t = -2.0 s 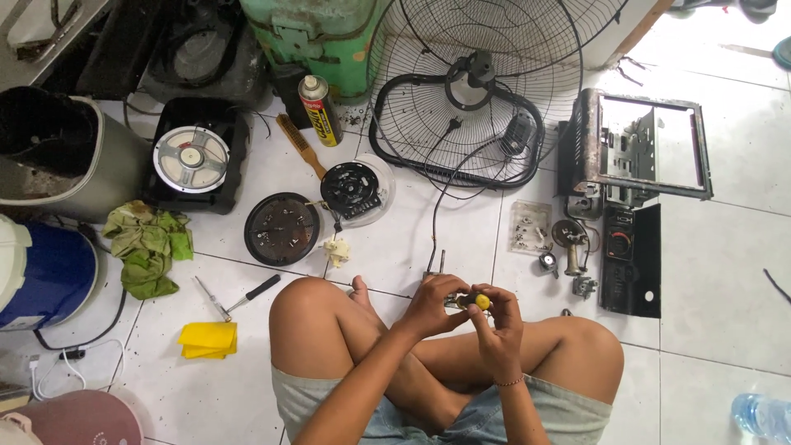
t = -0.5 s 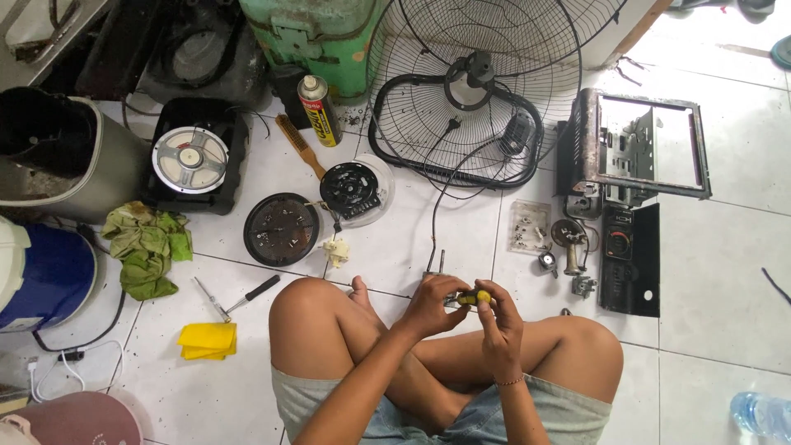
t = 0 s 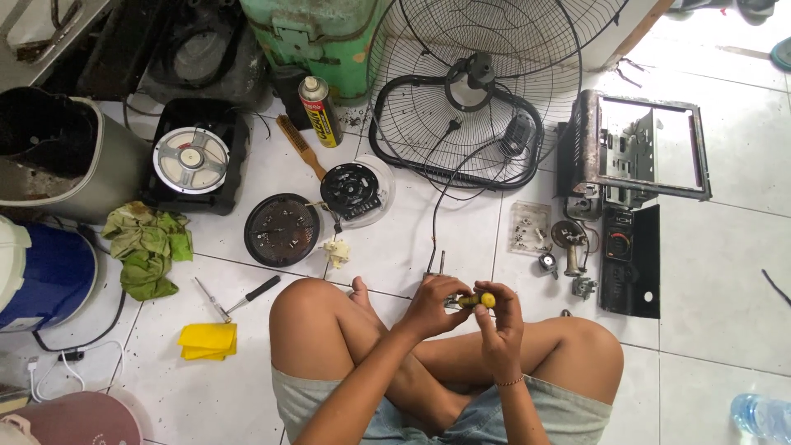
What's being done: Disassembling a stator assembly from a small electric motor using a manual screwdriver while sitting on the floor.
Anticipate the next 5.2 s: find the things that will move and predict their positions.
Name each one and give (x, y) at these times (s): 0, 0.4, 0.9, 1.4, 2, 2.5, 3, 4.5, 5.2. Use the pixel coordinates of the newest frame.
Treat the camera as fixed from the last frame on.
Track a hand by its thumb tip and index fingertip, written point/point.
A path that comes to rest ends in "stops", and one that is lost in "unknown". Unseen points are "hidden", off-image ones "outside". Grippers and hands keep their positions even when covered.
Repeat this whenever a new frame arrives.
left hand: (472, 310)/(468, 298) (476, 309)/(466, 299) (473, 310)/(463, 296) (469, 307)/(468, 296) (468, 310)/(472, 297) (471, 309)/(465, 299) (467, 312)/(470, 293) (449, 300)/(452, 287) (451, 300)/(455, 284)

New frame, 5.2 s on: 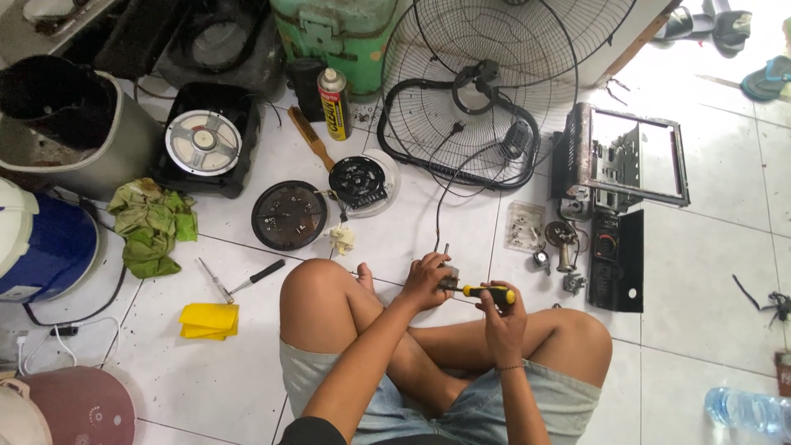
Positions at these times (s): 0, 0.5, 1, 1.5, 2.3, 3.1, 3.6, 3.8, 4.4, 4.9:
yellow and black screwdriver: (482, 292) (507, 301) (507, 300) (506, 297) (506, 299) (506, 299) (506, 296) (505, 296) stops
small grey metal motor bracket: hidden hidden hidden hidden hidden hidden (450, 278) (450, 278) (420, 241) (405, 232)
left hand: (449, 293)/(453, 277) (443, 292)/(445, 261) (445, 292)/(436, 288) (440, 288)/(437, 287) (304, 220)/(301, 222) (368, 227)/(365, 217) (450, 284)/(453, 281) (451, 280)/(452, 277) (408, 230)/(407, 224) (402, 219)/(401, 221)
right hand: (483, 295)/(492, 283) (531, 298)/(531, 299) (530, 297)/(530, 296) (529, 297)/(529, 294) (529, 302)/(528, 294) (529, 300)/(529, 296) (531, 299)/(530, 294) (530, 298)/(530, 293) (529, 301)/(528, 295) (523, 301)/(523, 294)

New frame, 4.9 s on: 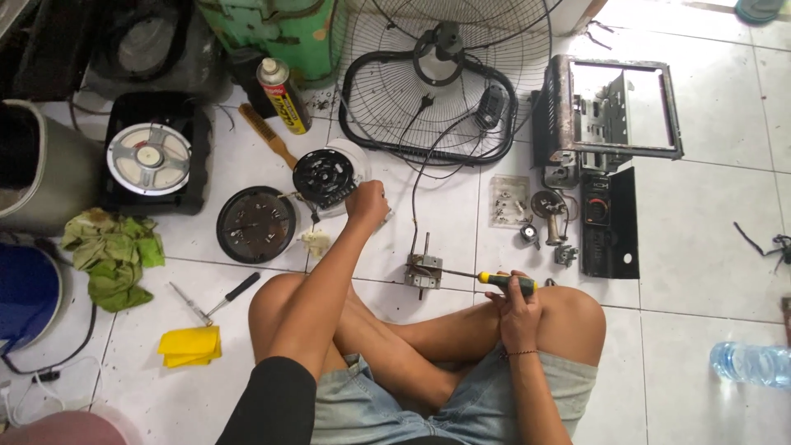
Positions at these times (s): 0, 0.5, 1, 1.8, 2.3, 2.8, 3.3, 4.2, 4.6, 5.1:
yellow and black screwdriver: (491, 279) (491, 278) (491, 278) (490, 275) (494, 278) (491, 280) (490, 280) (471, 272) stops
small grey metal motor bracket: (386, 213) (391, 172) stops
left hand: (380, 200)/(380, 202) (384, 195)/(379, 193) (392, 165)/(390, 156) (444, 278)/(411, 273) (402, 289)/(402, 246) (402, 298)/(412, 245) (402, 277)/(407, 237) (402, 271)/(399, 268) (403, 275)/(398, 271) (405, 276)/(395, 275)
right hand: (515, 279)/(515, 271) (512, 280)/(513, 271) (513, 279)/(513, 269) (512, 275)/(514, 267) (514, 278)/(517, 270) (513, 279)/(515, 271) (512, 280)/(514, 271) (489, 264)/(503, 257) stops

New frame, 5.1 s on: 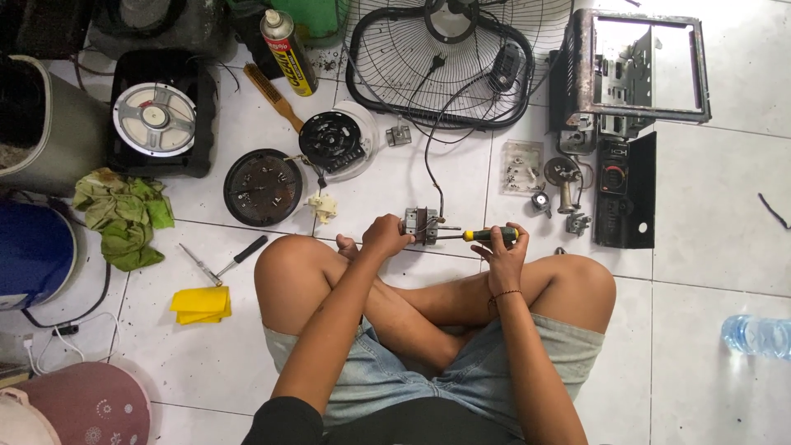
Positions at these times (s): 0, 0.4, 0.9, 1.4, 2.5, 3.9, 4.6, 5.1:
right hand: (496, 227)/(511, 222) (496, 227)/(512, 223) (496, 227)/(510, 223) (493, 226)/(505, 230) (496, 226)/(492, 237) (490, 227)/(489, 239) (489, 227)/(486, 236) (487, 229)/(487, 245)

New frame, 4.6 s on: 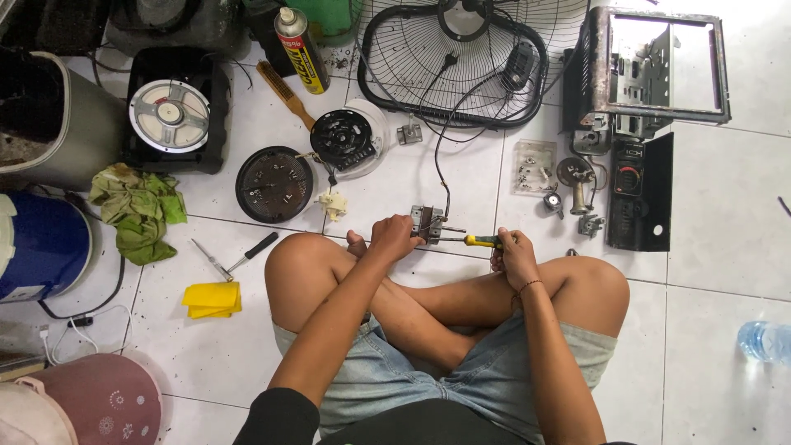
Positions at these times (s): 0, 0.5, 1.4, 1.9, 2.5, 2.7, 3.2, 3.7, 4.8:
left hand: (421, 242)/(406, 233) (421, 242)/(406, 234) (421, 242)/(406, 232) (421, 241)/(407, 229) (420, 239)/(430, 204) stops
right hand: (501, 227)/(498, 237) (499, 230)/(498, 246) (500, 226)/(497, 233) (497, 229)/(499, 233) (482, 242)/(484, 256) (483, 245)/(484, 246) (483, 239)/(486, 251) stops

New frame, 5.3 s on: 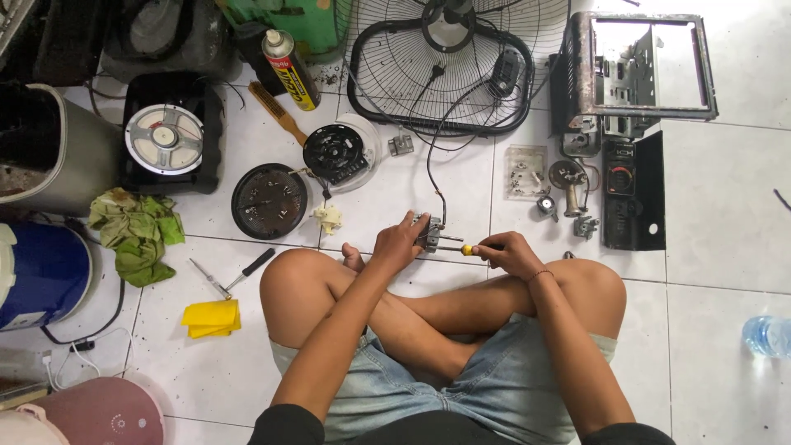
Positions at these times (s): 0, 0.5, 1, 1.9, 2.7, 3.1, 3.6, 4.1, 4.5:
right hand: (474, 251)/(479, 252) (481, 248)/(479, 260) (474, 249)/(481, 260) (487, 229)/(483, 247) (477, 245)/(482, 245) (484, 233)/(488, 260) stops

